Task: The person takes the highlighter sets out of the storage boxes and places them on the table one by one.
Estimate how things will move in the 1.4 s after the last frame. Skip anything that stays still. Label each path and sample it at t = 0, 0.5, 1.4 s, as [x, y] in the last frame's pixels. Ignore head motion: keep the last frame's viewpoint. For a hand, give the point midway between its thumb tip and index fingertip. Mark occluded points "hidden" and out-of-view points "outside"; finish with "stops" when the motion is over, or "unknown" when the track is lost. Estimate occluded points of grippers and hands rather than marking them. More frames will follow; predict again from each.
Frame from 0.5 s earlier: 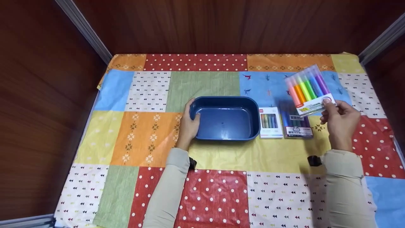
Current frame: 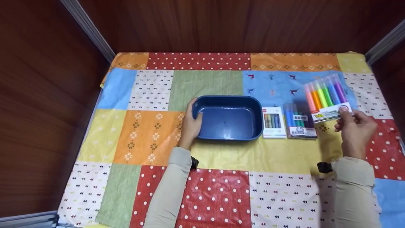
clear pack of neon rainbow highlighters: [328, 98] [335, 108] [333, 120]
right hand: [345, 105] [350, 114] [347, 127]

